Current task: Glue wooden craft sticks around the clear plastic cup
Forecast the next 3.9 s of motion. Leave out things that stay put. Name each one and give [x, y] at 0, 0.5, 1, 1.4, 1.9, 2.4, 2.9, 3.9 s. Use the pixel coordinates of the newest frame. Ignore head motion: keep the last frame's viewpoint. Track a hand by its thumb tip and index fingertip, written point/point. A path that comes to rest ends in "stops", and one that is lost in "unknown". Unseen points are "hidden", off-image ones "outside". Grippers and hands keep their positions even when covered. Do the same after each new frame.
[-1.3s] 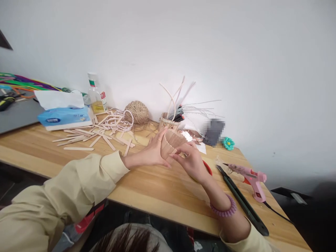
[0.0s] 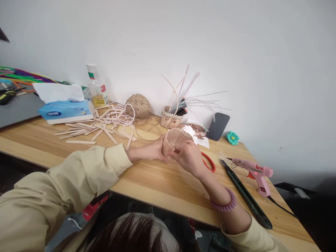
clear plastic cup covered with craft sticks: [176, 142] [176, 139] [177, 128] [177, 130] [176, 130] [174, 130] [172, 136] [173, 136]
left hand: [171, 164]/[175, 136] [178, 159]/[173, 131] [181, 145]/[169, 123] [182, 155]/[168, 117] [182, 150]/[171, 120] [173, 132]/[169, 125] [166, 150]/[170, 124] [164, 145]/[165, 138]
right hand: [168, 151]/[176, 159] [175, 142]/[182, 131] [179, 140]/[190, 121] [177, 146]/[192, 121] [176, 142]/[188, 121] [180, 138]/[181, 124] [168, 149]/[183, 129] [257, 163]/[259, 157]

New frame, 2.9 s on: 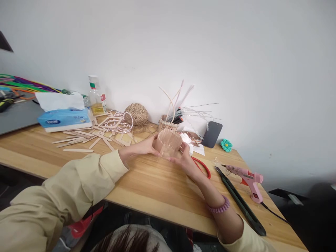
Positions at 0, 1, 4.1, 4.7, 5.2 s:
clear plastic cup covered with craft sticks: [169, 143] [170, 144] [207, 159] [207, 160] [201, 154]
pink hot glue gun: [248, 178] [248, 178] [235, 224] [239, 222] [243, 220]
left hand: [163, 158]/[166, 132] [161, 153]/[162, 145] [192, 172]/[193, 144] [192, 173]/[192, 144] [189, 171]/[186, 140]
right hand: [165, 157]/[179, 137] [246, 170]/[249, 164] [236, 217]/[221, 212] unknown

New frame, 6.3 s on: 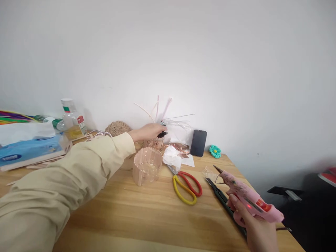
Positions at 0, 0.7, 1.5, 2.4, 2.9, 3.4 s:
pink hot glue gun: [249, 198] [245, 199] [246, 199] [229, 189] [222, 185] [221, 184]
long translucent glue stick: hidden [159, 105] [149, 108] [245, 239] [253, 247] [247, 243]
left hand: [162, 133]/[167, 133] [155, 114]/[153, 112] [167, 122]/[166, 121] [264, 243]/[266, 243] outside outside
right hand: [229, 191]/[227, 185] [226, 194]/[223, 189] [226, 192]/[221, 178] unknown

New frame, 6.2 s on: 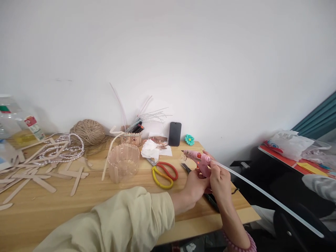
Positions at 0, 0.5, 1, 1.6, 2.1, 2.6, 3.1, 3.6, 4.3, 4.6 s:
pink hot glue gun: [201, 160] [198, 162] [193, 157] [201, 159] [202, 160] [194, 153] [191, 150] [193, 149] [196, 151] [207, 158]
long translucent glue stick: [265, 195] [267, 185] [268, 214] [211, 189] [238, 171] [251, 165] [271, 199] [266, 195] [256, 192] [247, 195]
left hand: [224, 177]/[210, 176] [220, 181]/[208, 168] [206, 177]/[200, 164] [214, 181]/[203, 168] [215, 189]/[205, 170] [204, 170]/[197, 161] [198, 170]/[194, 159] [193, 166]/[189, 153] [197, 168]/[190, 152] unknown
right hand: [210, 160]/[200, 155] [215, 163]/[205, 157] [220, 169]/[212, 166] [223, 167]/[221, 162] [250, 168]/[260, 163] [233, 162]/[227, 166] [225, 171]/[223, 171] [223, 169]/[221, 165] [215, 168]/[217, 161] [200, 165]/[196, 159]

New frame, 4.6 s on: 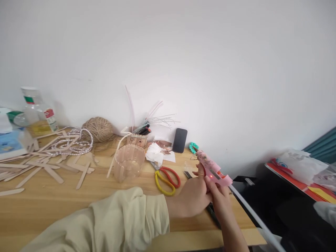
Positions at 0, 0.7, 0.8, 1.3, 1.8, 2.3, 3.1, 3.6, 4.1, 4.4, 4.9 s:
clear plastic cup covered with craft sticks: [129, 162] [131, 163] [131, 161] [154, 159] [157, 163] [158, 165] [159, 167] [160, 166] [161, 170] [162, 178] [161, 177]
pink hot glue gun: [213, 170] [225, 183] [223, 182] [204, 214] [191, 224] [191, 224] [193, 224] [195, 223] [199, 224] [196, 222] [196, 221]
long translucent glue stick: [253, 214] [267, 212] [266, 211] [237, 244] hidden hidden hidden hidden hidden hidden hidden
right hand: [205, 176]/[200, 169] [213, 182]/[206, 182] [212, 183]/[204, 185] [189, 207]/[184, 205] [187, 221]/[181, 217] unknown

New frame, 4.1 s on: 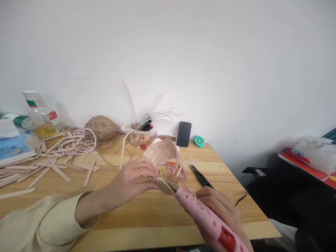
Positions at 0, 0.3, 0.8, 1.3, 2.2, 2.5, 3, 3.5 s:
clear plastic cup covered with craft sticks: [165, 165] [166, 173] [165, 173] [164, 171] [165, 170] [164, 170] stops
left hand: [159, 184]/[161, 182] [160, 186]/[161, 182] [161, 186]/[161, 182] [159, 183]/[158, 179] [158, 178]/[159, 175] [156, 177]/[157, 175] [155, 175]/[155, 172] [155, 172]/[154, 172]
right hand: [199, 205]/[195, 210] [202, 205]/[197, 211] [201, 203]/[198, 212] [202, 203]/[200, 214] [201, 206]/[202, 214] [205, 204]/[205, 218] [205, 206]/[205, 218] [205, 207]/[199, 211]

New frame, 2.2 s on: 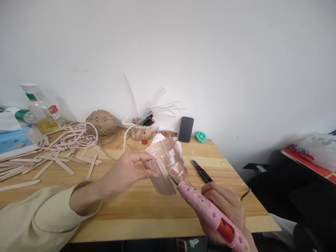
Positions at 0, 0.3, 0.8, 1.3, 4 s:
clear plastic cup covered with craft sticks: [166, 165] [166, 164] [166, 163] [166, 162] [148, 148]
pink hot glue gun: [208, 212] [210, 213] [210, 213] [210, 214] [216, 163]
left hand: [159, 173]/[161, 169] [158, 172]/[159, 169] [157, 169]/[157, 167] [157, 167]/[156, 166] [88, 150]/[92, 153]

